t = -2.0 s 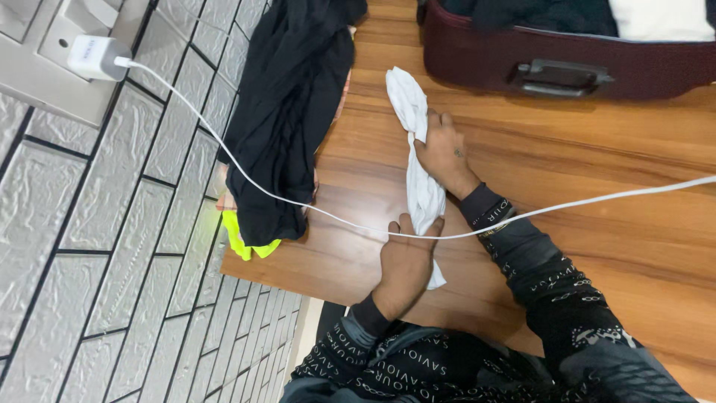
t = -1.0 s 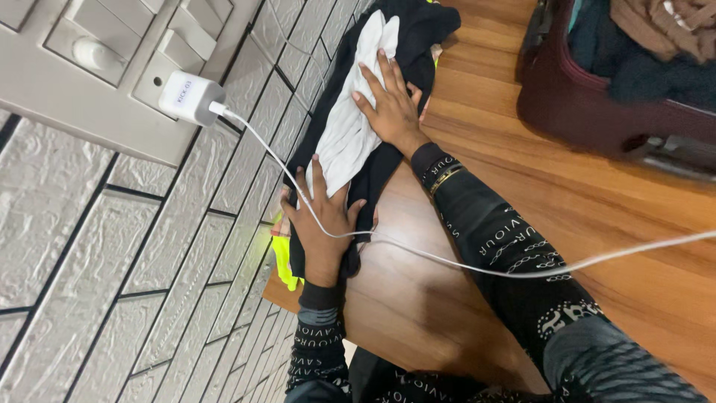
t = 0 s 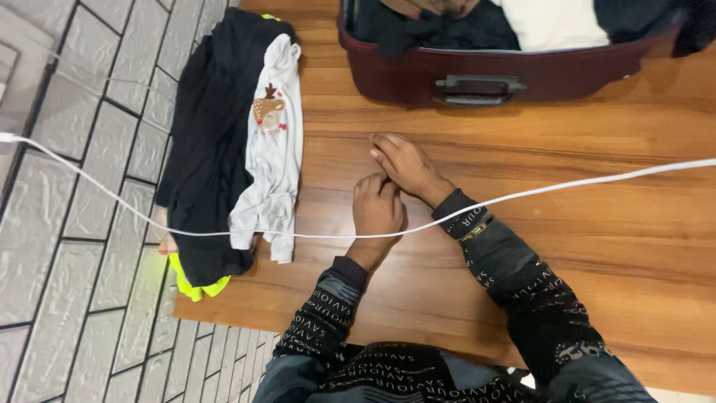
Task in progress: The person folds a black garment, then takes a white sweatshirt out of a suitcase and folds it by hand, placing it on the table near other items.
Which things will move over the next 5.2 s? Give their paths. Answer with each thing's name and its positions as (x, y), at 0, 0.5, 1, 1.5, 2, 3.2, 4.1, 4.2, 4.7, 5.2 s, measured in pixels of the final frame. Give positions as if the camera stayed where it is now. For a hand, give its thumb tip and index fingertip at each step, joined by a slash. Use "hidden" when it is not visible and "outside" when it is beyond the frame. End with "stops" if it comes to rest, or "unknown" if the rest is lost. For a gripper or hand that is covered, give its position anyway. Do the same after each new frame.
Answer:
cream drawstring sweatpants: (553, 22) (553, 22) (553, 22) (518, 9) (521, 3) hidden (465, 197) (462, 197) (449, 197) (437, 202)
left hand: (396, 195)/(397, 183) (478, 135)/(480, 126) (478, 124)/(482, 121) (481, 132)/(484, 130) (473, 146)/(477, 144) (455, 149)/(444, 122) (412, 187)/(409, 169) (410, 184)/(400, 166) (442, 193)/(427, 157) (424, 188)/(412, 192)
right hand: (374, 152)/(374, 139) (522, 94)/(525, 88) (550, 45)/(560, 40) (518, 57)/(575, 1) (551, 38)/(573, 6) unknown

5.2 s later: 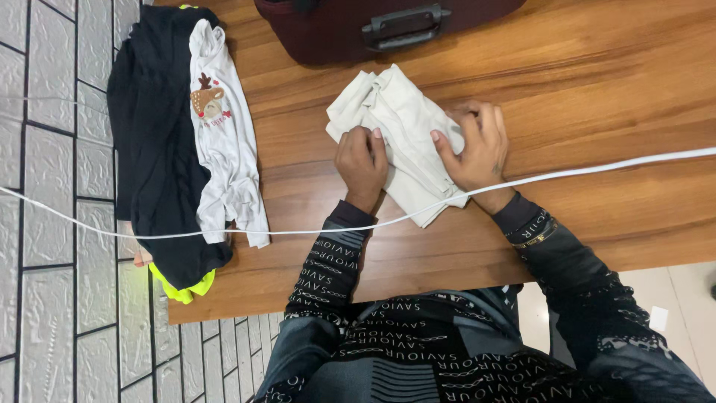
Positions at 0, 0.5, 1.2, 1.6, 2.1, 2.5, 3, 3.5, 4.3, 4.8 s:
cream drawstring sweatpants: (401, 143) (405, 136) (421, 134) (436, 129) (437, 130) (438, 127) (442, 123) (446, 117) (436, 124) (426, 143)
left hand: (379, 129)/(370, 137) (409, 149)/(400, 165) (414, 152)/(400, 155) (405, 143)/(392, 151) (401, 142)/(386, 150) (407, 145)/(394, 113) (436, 159)/(437, 103) (446, 150)/(443, 129) (358, 152)/(357, 138) (302, 167)/(288, 156)
right hand: (433, 136)/(449, 115) (420, 151)/(427, 133) (484, 105)/(477, 104) (514, 118)/(525, 86) (471, 111)/(478, 95) (431, 138)/(438, 121) (441, 143)/(443, 116) (511, 99)/(505, 89) (407, 147)/(400, 139) (459, 136)/(465, 106)

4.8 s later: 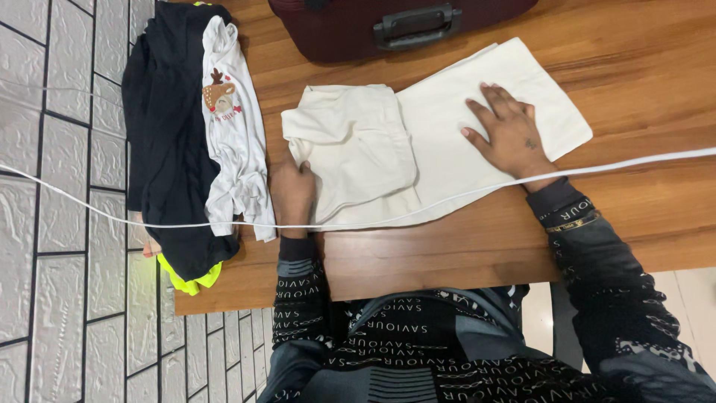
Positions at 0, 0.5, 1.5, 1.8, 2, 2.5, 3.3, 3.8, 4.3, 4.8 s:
cream drawstring sweatpants: (431, 140) (442, 137) (505, 137) (518, 131) (514, 132) (523, 117) (514, 123) (520, 123) (527, 121) (538, 119)
left hand: (308, 164)/(294, 153) (423, 176)/(395, 133) (340, 161)/(313, 139) (383, 164)/(346, 135) (366, 160)/(335, 136) (317, 150)/(322, 128) (332, 171)/(318, 131) (362, 161)/(357, 137) (417, 163)/(453, 144) (410, 165)/(407, 153)
right hand: (464, 133)/(470, 103) (482, 125)/(490, 97) (576, 115)/(591, 96) (437, 152)/(436, 122) (435, 151)/(431, 122) (527, 108)/(537, 82) (434, 115)/(428, 110) (450, 100)/(462, 82) (432, 118)/(438, 91) (440, 161)/(445, 133)

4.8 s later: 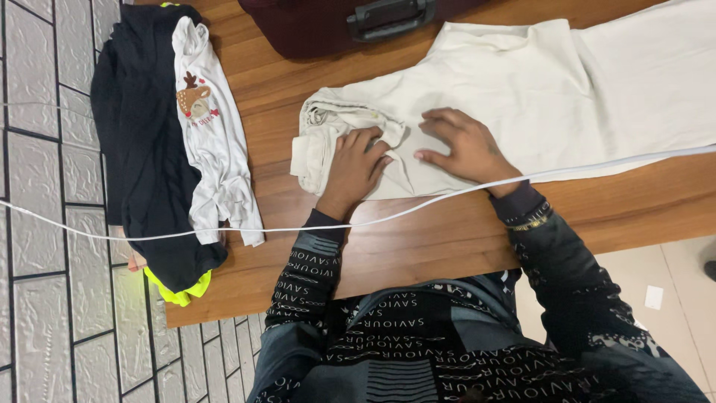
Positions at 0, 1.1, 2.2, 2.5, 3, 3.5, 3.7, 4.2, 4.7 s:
cream drawstring sweatpants: (515, 107) (506, 131) (501, 119) stops
left hand: (391, 161)/(388, 148) (435, 206)/(417, 151) (362, 168)/(345, 151) (362, 163)/(346, 132) (375, 139)/(367, 131) (370, 139)/(363, 132) (366, 138)/(361, 134) (362, 136)/(357, 132) (370, 140)/(363, 135)
right hand: (421, 155)/(424, 126) (490, 47)/(500, 56) (367, 160)/(366, 141) (382, 141)/(382, 129) (401, 109)/(400, 106) (407, 96)/(410, 93) (409, 93)/(411, 90) (389, 112)/(392, 96) (381, 129)/(377, 119)

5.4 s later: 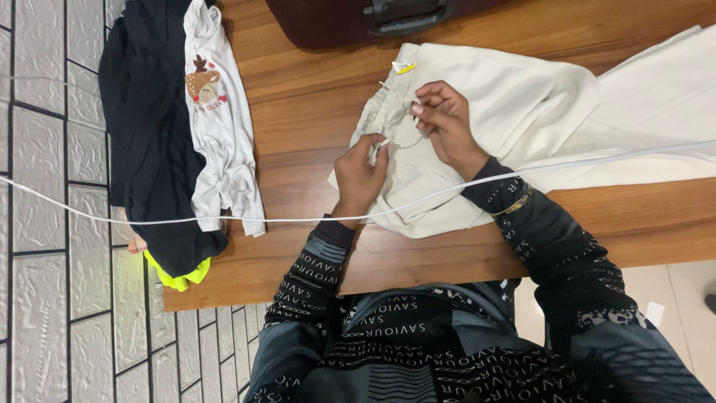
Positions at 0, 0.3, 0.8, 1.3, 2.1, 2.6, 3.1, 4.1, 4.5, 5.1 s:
left hand: (386, 145)/(381, 137) (385, 141)/(379, 137) (371, 139)/(368, 134) (380, 140)/(378, 140) (383, 144)/(379, 142) (393, 151)/(391, 146) (396, 173)/(385, 168) (398, 159)/(381, 171) (378, 148)/(367, 138) (371, 140)/(380, 133)
right hand: (416, 108)/(420, 96) (438, 95)/(450, 71) (387, 149)/(388, 145) (391, 140)/(393, 134) (394, 142)/(396, 138) (398, 128)/(395, 128) (428, 101)/(421, 104) (416, 118)/(415, 112) (396, 140)/(393, 130) (387, 135)/(389, 131)

